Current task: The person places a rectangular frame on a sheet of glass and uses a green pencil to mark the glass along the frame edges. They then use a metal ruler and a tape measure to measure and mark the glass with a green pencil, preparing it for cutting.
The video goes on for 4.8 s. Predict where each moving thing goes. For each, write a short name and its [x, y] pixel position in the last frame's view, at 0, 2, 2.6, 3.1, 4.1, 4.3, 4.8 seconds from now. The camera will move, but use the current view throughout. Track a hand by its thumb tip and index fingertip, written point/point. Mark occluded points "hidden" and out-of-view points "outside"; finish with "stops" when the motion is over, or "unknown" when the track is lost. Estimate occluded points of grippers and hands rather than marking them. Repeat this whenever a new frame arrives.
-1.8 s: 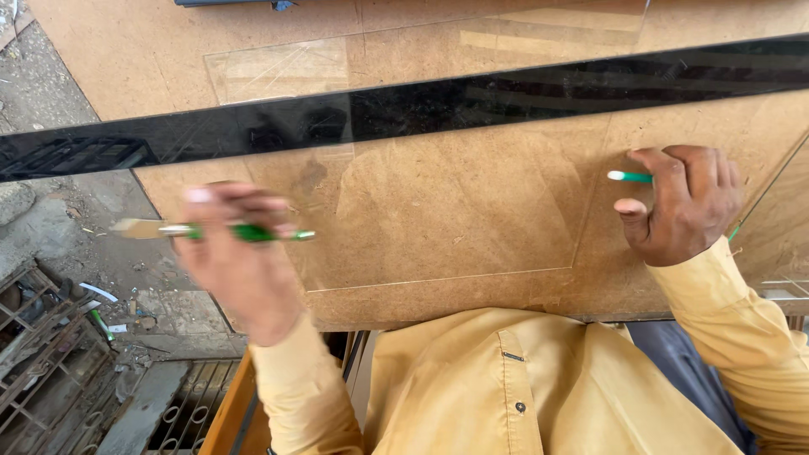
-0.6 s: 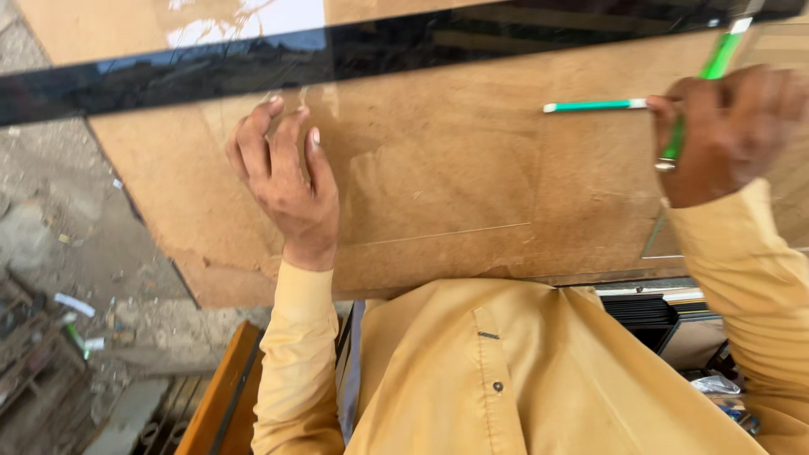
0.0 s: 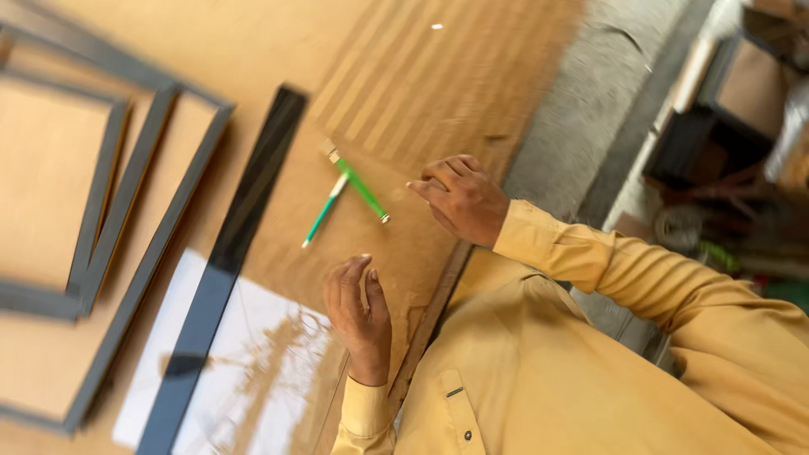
long black ruler: [217, 278] [217, 278] [217, 278] [217, 278] [217, 278] [224, 226] [230, 231]
blue tape measure: hidden outside [762, 90] [589, 295] [504, 380] [477, 417] outside
left hand: [372, 271]/[367, 257] [702, 97]/[692, 94] [791, 125]/[736, 96] [554, 299]/[505, 278] [469, 384]/[483, 370] [443, 421]/[457, 405] outside
right hand: [433, 200]/[415, 185] outside [784, 84]/[745, 73] [579, 300]/[552, 287] [279, 270]/[259, 264] [253, 208]/[217, 202] [276, 188]/[251, 160]

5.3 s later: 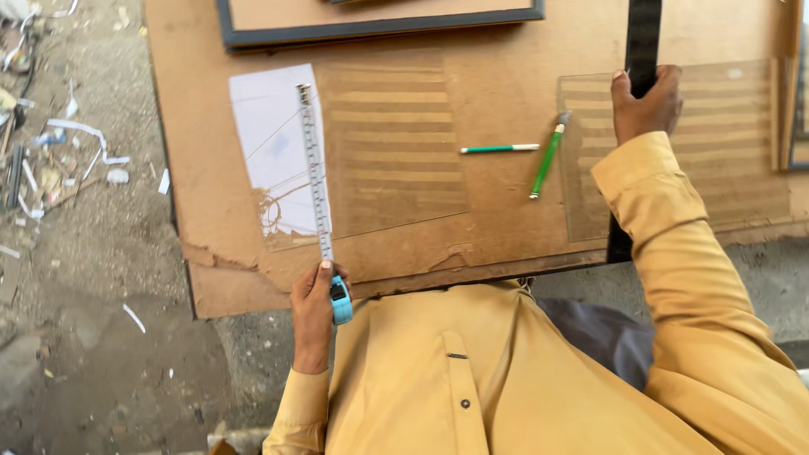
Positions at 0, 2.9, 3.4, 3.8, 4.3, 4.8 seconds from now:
green marker pen: [496, 149] [496, 149] [496, 149] [496, 149] [496, 149] [450, 140]
white pen cap: [526, 148] [526, 148] [526, 148] [526, 148] [487, 165] [448, 182]
long black ruler: [641, 63] hidden hidden hidden hidden [415, 203]
blue tape measure: [340, 301] [325, 341] [327, 340] [326, 339] stops
left hand: [325, 263]/[344, 275] [304, 308]/[319, 318] stops

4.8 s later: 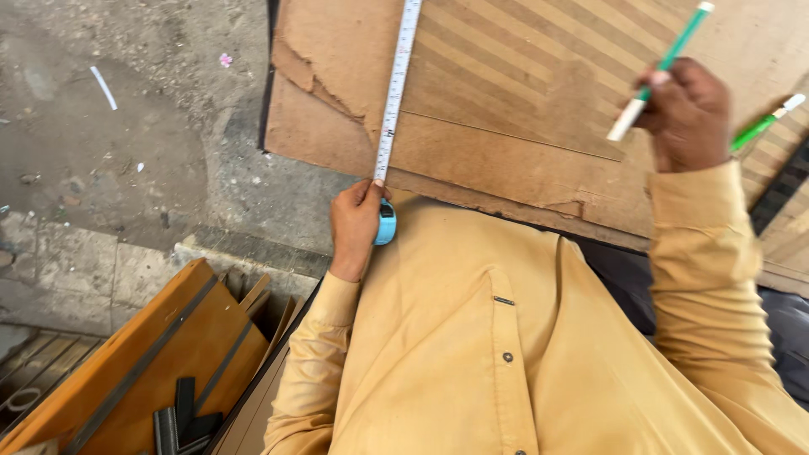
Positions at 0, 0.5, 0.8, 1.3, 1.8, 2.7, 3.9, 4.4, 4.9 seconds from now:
green marker pen: [662, 68] [641, 80] [638, 78] [721, 72] [704, 84] [543, 132] [437, 120] stops
white pen cap: [626, 120] [573, 70] [591, 47] [717, 24] [742, 31] [730, 110] stops
right hand: [665, 83]/[656, 85] [607, 54]/[604, 60] [615, 44]/[603, 46] [702, 40]/[719, 26] [724, 54]/[720, 43] [555, 122]/[537, 111] [414, 116]/[416, 110] stops

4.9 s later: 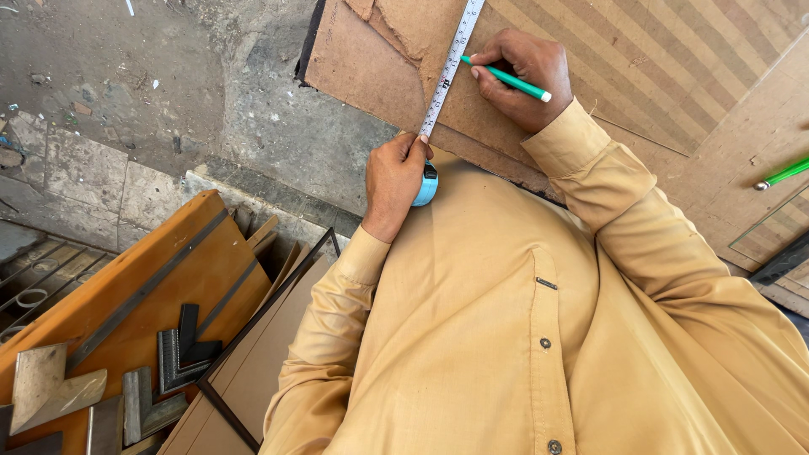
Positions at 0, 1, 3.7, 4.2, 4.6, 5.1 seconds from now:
green marker pen: [507, 78] [602, 77] hidden hidden hidden outside
blue tape measure: [426, 185] [424, 185] [586, 250] [589, 249] [602, 253] [679, 230]
left hand: [423, 138]/[425, 155] [422, 141]/[426, 158] [583, 208]/[571, 225] [584, 206]/[572, 223] [609, 216]/[601, 224] [714, 188]/[689, 146]
right hand: [477, 70]/[482, 63] [579, 50]/[585, 55] unknown

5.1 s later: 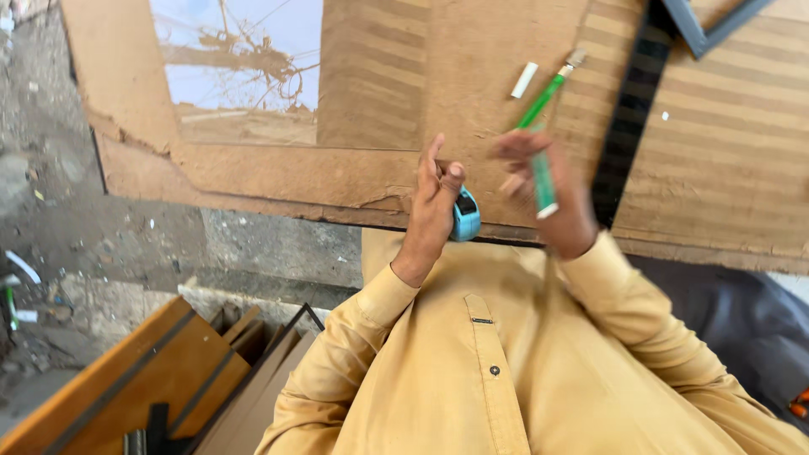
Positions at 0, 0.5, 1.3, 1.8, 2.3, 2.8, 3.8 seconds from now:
green marker pen: [541, 174] [576, 179] [541, 151] stops
blue tape measure: [464, 216] [547, 180] [590, 153] stops
left hand: [459, 170]/[444, 140] [506, 173]/[506, 140] [394, 232]/[404, 226] [380, 233]/[390, 228] [389, 230]/[397, 229] [392, 237]/[400, 235] [372, 250]/[382, 248]
right hand: [527, 162]/[520, 136] [548, 166]/[562, 136] [485, 304]/[480, 305] [455, 328]/[452, 320] [454, 320]/[466, 310] [436, 328]/[446, 318] [531, 440]/[531, 416]

